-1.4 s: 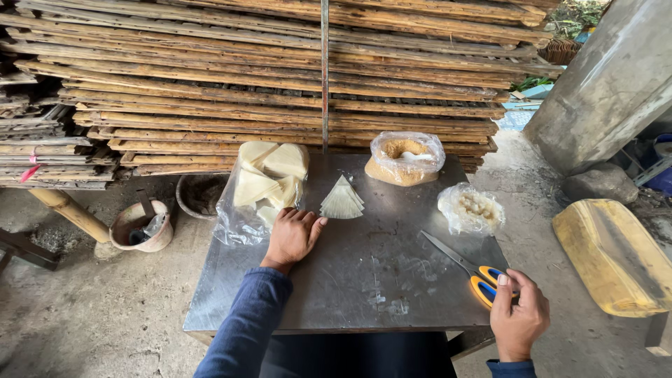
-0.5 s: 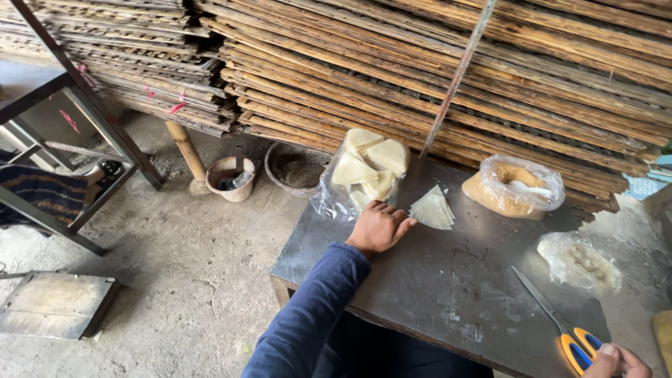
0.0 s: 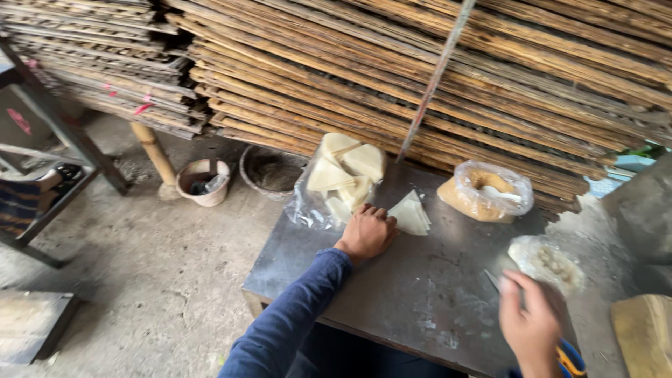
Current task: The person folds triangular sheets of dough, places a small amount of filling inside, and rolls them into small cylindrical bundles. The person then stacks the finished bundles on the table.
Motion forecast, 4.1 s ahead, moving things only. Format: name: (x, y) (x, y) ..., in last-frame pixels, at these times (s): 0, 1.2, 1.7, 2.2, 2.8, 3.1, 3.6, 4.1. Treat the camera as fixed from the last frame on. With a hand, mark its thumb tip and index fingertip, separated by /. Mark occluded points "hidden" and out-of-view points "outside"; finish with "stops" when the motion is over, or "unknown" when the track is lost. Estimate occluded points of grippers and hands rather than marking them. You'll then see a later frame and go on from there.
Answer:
triangular dough sheet: (410, 214) (416, 212) (414, 213) (458, 221) (423, 255) (424, 268) stops
left hand: (396, 233)/(386, 227) (399, 220)/(393, 215) (413, 218)/(407, 211) (414, 233)/(413, 215) (407, 227)/(398, 228) (413, 247)/(400, 248) (417, 275)/(406, 265) (417, 268)/(409, 262)
right hand: (507, 283)/(510, 276) (401, 239)/(408, 224) (416, 228)/(418, 224) (470, 214)/(468, 211) (421, 272)/(419, 263) (428, 267)/(434, 252) (513, 203)/(517, 200) (520, 205)/(519, 203)

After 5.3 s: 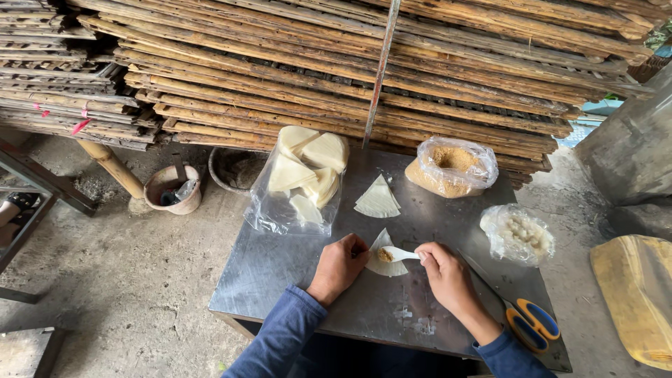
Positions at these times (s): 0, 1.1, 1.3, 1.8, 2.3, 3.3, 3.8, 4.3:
white plastic spoon: (400, 254) (419, 234) (463, 181) (463, 169) stops
left hand: (368, 253)/(364, 248) (370, 251)/(364, 249) (369, 252)/(364, 250) (374, 254)/(373, 249) (374, 262)/(373, 257) (378, 262)/(378, 258) (379, 275)/(379, 258) (382, 269)/(381, 257)
right hand: (422, 254)/(419, 251) (447, 238)/(442, 233) (492, 193)/(488, 189) (431, 234)/(431, 226) (404, 274)/(404, 269) (391, 268)/(390, 262) stops

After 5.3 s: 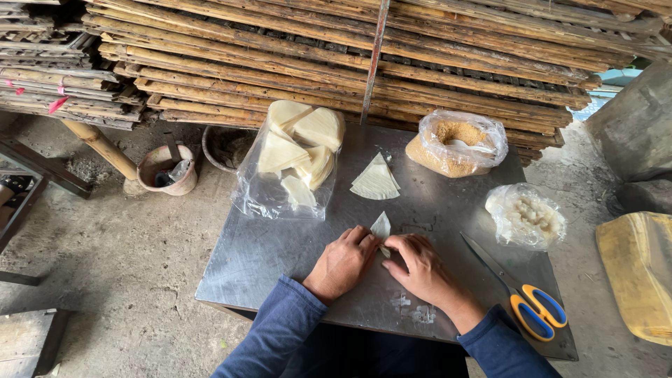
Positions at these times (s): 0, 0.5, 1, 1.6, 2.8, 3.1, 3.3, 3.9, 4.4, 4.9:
triangular dough sheet: (381, 234) (384, 235) (384, 240) (383, 237) (385, 231) (384, 231) (383, 229) (386, 228) (386, 230) (386, 221)
left hand: (372, 250)/(375, 239) (374, 252)/(378, 242) (377, 242)/(374, 230) (379, 251)/(378, 241) (381, 236)/(377, 230) (379, 231)/(374, 225) (378, 227)/(374, 223) (382, 228)/(378, 222) (377, 233)/(379, 227) (373, 226)/(378, 213)
right hand: (386, 261)/(388, 244) (395, 248)/(389, 244) (390, 244)/(391, 240) (384, 251)/(387, 245) (387, 240)/(390, 234) (387, 239)/(387, 232) (388, 235)/(388, 231) (391, 235)/(388, 225) (392, 241)/(387, 230) (389, 234)/(388, 209)

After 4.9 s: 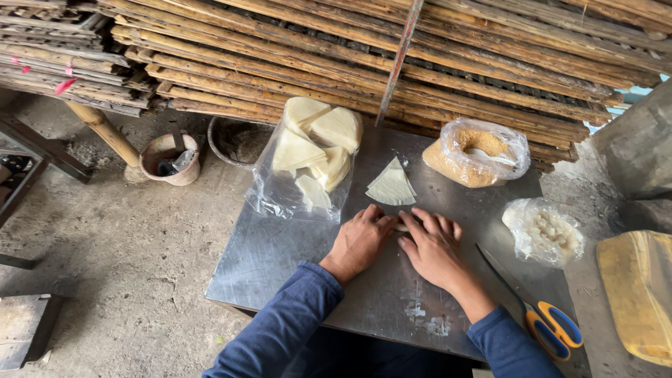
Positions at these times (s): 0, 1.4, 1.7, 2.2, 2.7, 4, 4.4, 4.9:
triangular dough sheet: (391, 184) (391, 184) (391, 184) (391, 184) (394, 185) (437, 200) (407, 249) (410, 257)
left hand: (388, 231)/(394, 218) (383, 212)/(380, 207) (374, 203)/(372, 195) (369, 192)/(365, 189) (376, 194)/(370, 192) (382, 195)/(379, 191) (386, 203)/(378, 203) (390, 213)/(385, 210)
right hand: (403, 240)/(404, 215) (390, 318)/(392, 307) outside (392, 209)/(392, 199) (386, 210)/(390, 194) (440, 215)/(441, 211) (402, 277)/(397, 259) (487, 191)/(490, 183)

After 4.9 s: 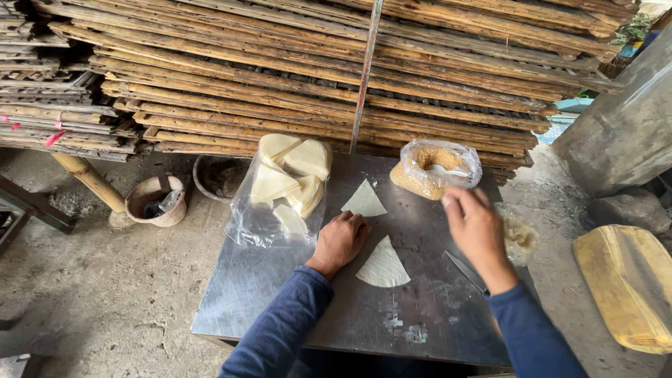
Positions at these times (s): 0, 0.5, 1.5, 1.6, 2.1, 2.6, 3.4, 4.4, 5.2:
white plastic spoon: (446, 172) (443, 175) (448, 170) (451, 169) (468, 164) (432, 224) (398, 266) (443, 164) (445, 170)
left hand: (367, 228)/(363, 226) (372, 227)/(368, 226) (371, 231)/(368, 228) (371, 234)/(366, 231) (371, 267)/(366, 258) (367, 266)/(365, 259) (365, 265)/(363, 260) (368, 269)/(363, 265) (376, 268)/(374, 261)
right hand: (447, 200)/(450, 193) (457, 180)/(458, 176) (471, 174)/(465, 172) (475, 173)/(470, 170) (491, 173)/(489, 170) (464, 233)/(460, 227) (427, 275)/(422, 266) (464, 176)/(459, 154) (411, 272)/(410, 269)

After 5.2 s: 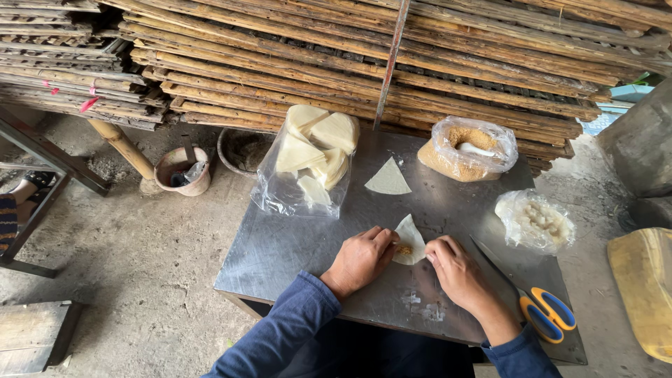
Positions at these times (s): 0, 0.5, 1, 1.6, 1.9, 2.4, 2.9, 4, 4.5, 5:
triangular dough sheet: (407, 243) (405, 241) (408, 239) (408, 235) (409, 238) (410, 238) (411, 232) (409, 227) stops
left hand: (395, 248)/(393, 241) (399, 249)/(399, 240) (399, 257)/(402, 247) (403, 256)/(402, 245) (402, 262)/(404, 248) (407, 242)/(405, 232) (405, 249)/(403, 242) (404, 235)/(400, 230) (404, 236)/(400, 229) (405, 226)/(401, 222)
right hand: (430, 256)/(430, 252) (422, 251)/(420, 246) (413, 257)/(411, 252) (410, 261)/(411, 251) (419, 255)/(415, 248) (416, 246)/(416, 242) (413, 248)/(414, 246) (412, 240)/(413, 236) (415, 238)/(415, 232) (417, 237)/(416, 229)

